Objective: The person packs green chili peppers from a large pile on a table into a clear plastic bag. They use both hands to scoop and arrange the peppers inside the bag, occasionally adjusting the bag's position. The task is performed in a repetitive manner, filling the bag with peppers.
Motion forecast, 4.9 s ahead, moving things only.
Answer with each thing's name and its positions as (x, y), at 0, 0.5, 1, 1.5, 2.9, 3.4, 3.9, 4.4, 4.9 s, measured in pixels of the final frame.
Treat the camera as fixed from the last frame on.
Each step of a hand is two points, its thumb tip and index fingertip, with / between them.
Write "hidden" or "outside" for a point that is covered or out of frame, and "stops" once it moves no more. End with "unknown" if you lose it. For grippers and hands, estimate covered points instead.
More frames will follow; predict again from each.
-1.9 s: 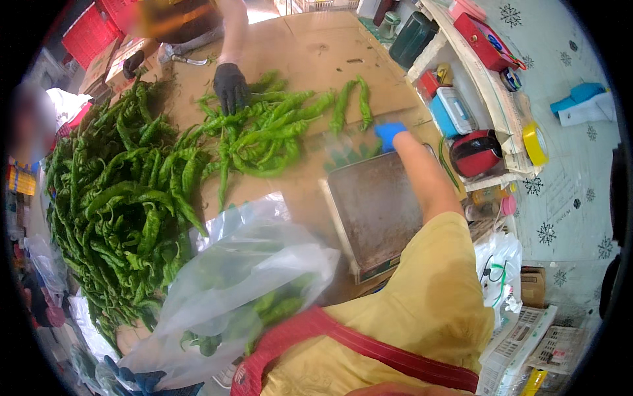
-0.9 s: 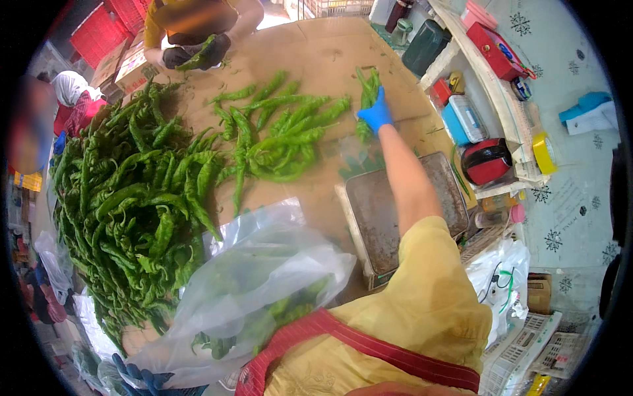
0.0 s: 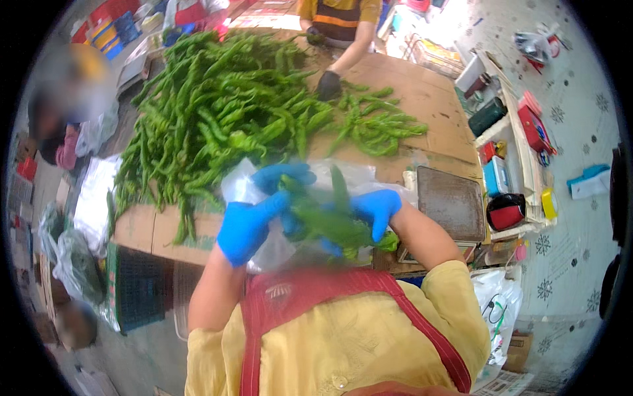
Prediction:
clear plastic bag of peppers: (307, 213) (289, 216) (291, 219) (306, 218) (319, 223) (335, 217) (360, 232) (373, 232) (370, 229)
bunch of green chili peppers: (326, 216) (291, 223) (291, 213) hidden hidden hidden hidden hidden hidden
left hand: (285, 193)/(293, 162) (219, 197)/(234, 183) (171, 219)/(200, 198) (171, 197)/(201, 175) (157, 201)/(188, 177) (135, 167)/(195, 111) (349, 269)/(387, 236) (367, 247)/(384, 205) (347, 239)/(364, 208)
right hand: (378, 244)/(314, 220) (343, 232)/(303, 199) (322, 201)/(314, 179) (374, 210)/(373, 197) (436, 200)/(425, 199) (506, 178)/(500, 155) (480, 236)/(469, 203) (488, 255)/(486, 221) (496, 229)/(490, 202)

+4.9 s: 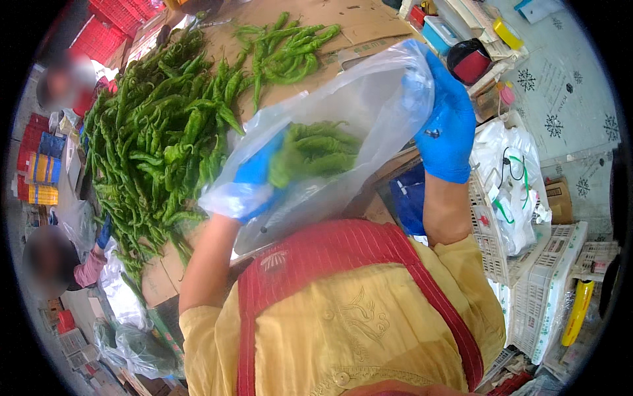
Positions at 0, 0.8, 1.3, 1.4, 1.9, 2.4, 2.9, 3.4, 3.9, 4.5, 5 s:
clear plastic bag of peppers: (321, 148) (285, 171) (278, 109) (292, 88) (406, 54) stops
pair of long green chili peppers: hidden hidden hidden hidden hidden hidden hidden (260, 72) (260, 72) (249, 70) (245, 101)
left hand: (295, 173)/(294, 134) (126, 231)/(136, 220) unknown
right hand: (442, 70)/(416, 47) (427, 97)/(399, 61) unknown

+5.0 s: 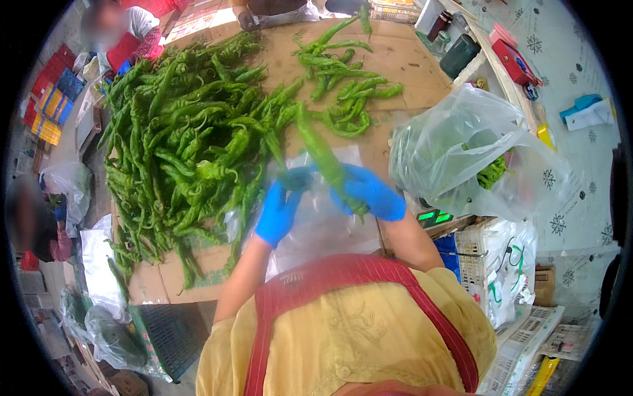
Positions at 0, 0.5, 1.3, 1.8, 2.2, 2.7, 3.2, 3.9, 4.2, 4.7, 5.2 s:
pair of long green chili peppers: (326, 160) (276, 201) (286, 183) (541, 188) (477, 155) (454, 148) (487, 165) hidden hidden hidden hidden
curved green chili pepper: hidden hidden hidden hidden hidden hidden hidden (360, 117) (355, 126) (334, 169) (321, 167)
left hand: (303, 193)/(304, 170) (267, 199)/(274, 171) (308, 196)/(310, 172) (483, 194)/(488, 137) (480, 136)/(478, 109) (476, 155)/(471, 132) (358, 158)/(367, 150) (272, 219)/(278, 212) (274, 204)/(281, 200) (315, 178)/(325, 175) (300, 171)/(305, 160)
right hand: (343, 189)/(322, 177) (332, 222)/(316, 189) (332, 220)/(337, 176) (506, 187)/(518, 169) (493, 182)/(493, 157) (477, 158)/(474, 132) (498, 213)/(498, 199) (355, 123)/(372, 120) (352, 139)/(354, 140) (341, 174)/(333, 165) (331, 140)/(323, 130)

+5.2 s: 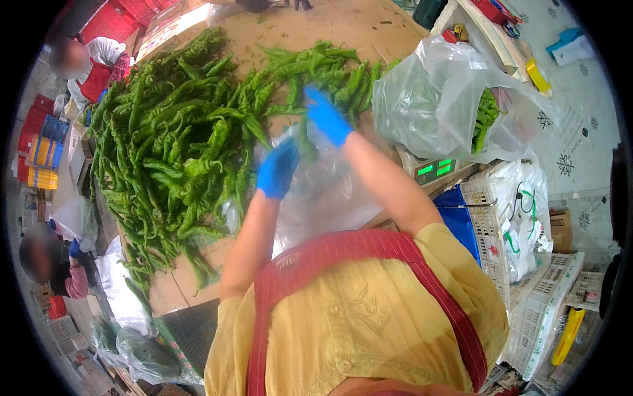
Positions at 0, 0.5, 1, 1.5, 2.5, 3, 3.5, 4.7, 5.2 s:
clear plastic bag of peppers: (450, 104) (450, 104) (450, 104) (452, 100) (433, 104) (436, 106) (427, 106) (306, 233) (298, 210)
curved green chili pepper: (306, 142) (314, 146) (368, 170) (467, 97) (438, 98) (432, 85) hidden hidden hidden
left hand: (285, 150)/(289, 139) (305, 166)/(303, 153) (359, 179)/(365, 162) (445, 81)/(436, 67) (354, 110)/(363, 101) (352, 106)/(362, 99) (393, 117)/(397, 110) (248, 317)/(250, 259) (234, 211)/(231, 209)
right hand: (308, 113)/(299, 104) (326, 148)/(316, 126) (389, 194)/(375, 175) (480, 108)/(483, 90) (456, 103)/(452, 90) (454, 100)/(446, 82) (486, 111)/(488, 80) (344, 233)/(286, 207) (357, 235)/(349, 233)

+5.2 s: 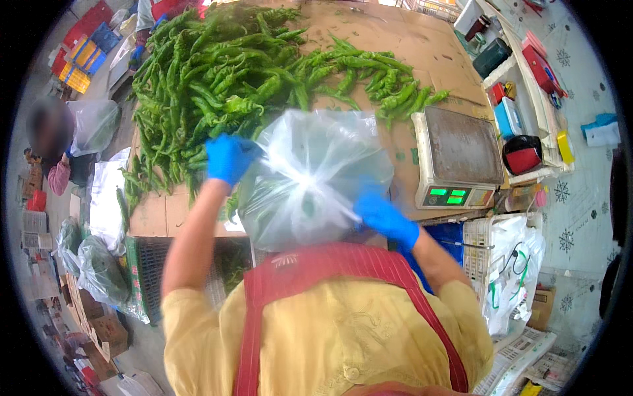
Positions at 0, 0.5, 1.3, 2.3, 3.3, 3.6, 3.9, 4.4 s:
clear plastic bag of peppers: (312, 183) (323, 191) (313, 187) (286, 231) (76, 243) (63, 249) (71, 239) (75, 211)
left hand: (259, 150)/(257, 148) (263, 129)/(268, 129) (279, 137)/(272, 133) (278, 164)/(276, 151) (49, 252)/(54, 248) (40, 261)/(44, 260) (48, 254)/(47, 247) (85, 226)/(83, 229)
right hand: (361, 217)/(354, 212) (367, 250)/(361, 248) (335, 200)/(325, 192) (284, 189)/(255, 189) (195, 201)/(190, 199) (199, 217)/(196, 216) (215, 228)/(214, 226) (210, 222)/(210, 221)

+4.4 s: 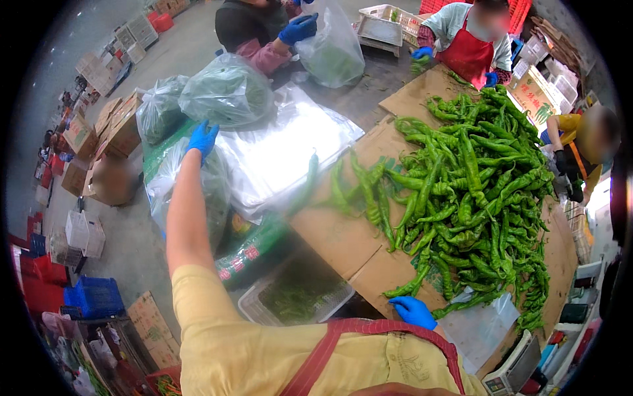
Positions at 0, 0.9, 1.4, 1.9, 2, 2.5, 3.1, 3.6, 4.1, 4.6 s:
stack of flat clear plastic bags: (477, 329) (477, 329) (472, 342) (467, 332) (467, 334) (483, 341) stops
green chili pepper: hidden hidden (441, 272) (441, 272) (441, 272) (420, 325) (445, 336) (479, 323) (489, 333) (475, 338)
green chili pepper: hidden hidden (493, 322) (493, 322) (493, 322) (493, 322) (489, 315) (503, 326) (510, 331) (499, 340)
left hand: (223, 124)/(213, 118) (346, 230)/(342, 215) (400, 320)/(401, 308) (436, 311)/(443, 296) (435, 309)/(443, 296) (434, 319)/(438, 311) (453, 337)/(459, 321) (481, 332)/(486, 317) (494, 334)/(498, 317) (478, 327)/(482, 319)
right hand: (397, 309)/(393, 303) (421, 345)/(417, 338) (446, 362)/(444, 355) (473, 333)/(481, 325) (473, 337)/(481, 329) (481, 321)/(486, 312) (484, 318)/(488, 312) (476, 344)/(482, 328) (483, 346)/(494, 332) (477, 353)/(479, 340)

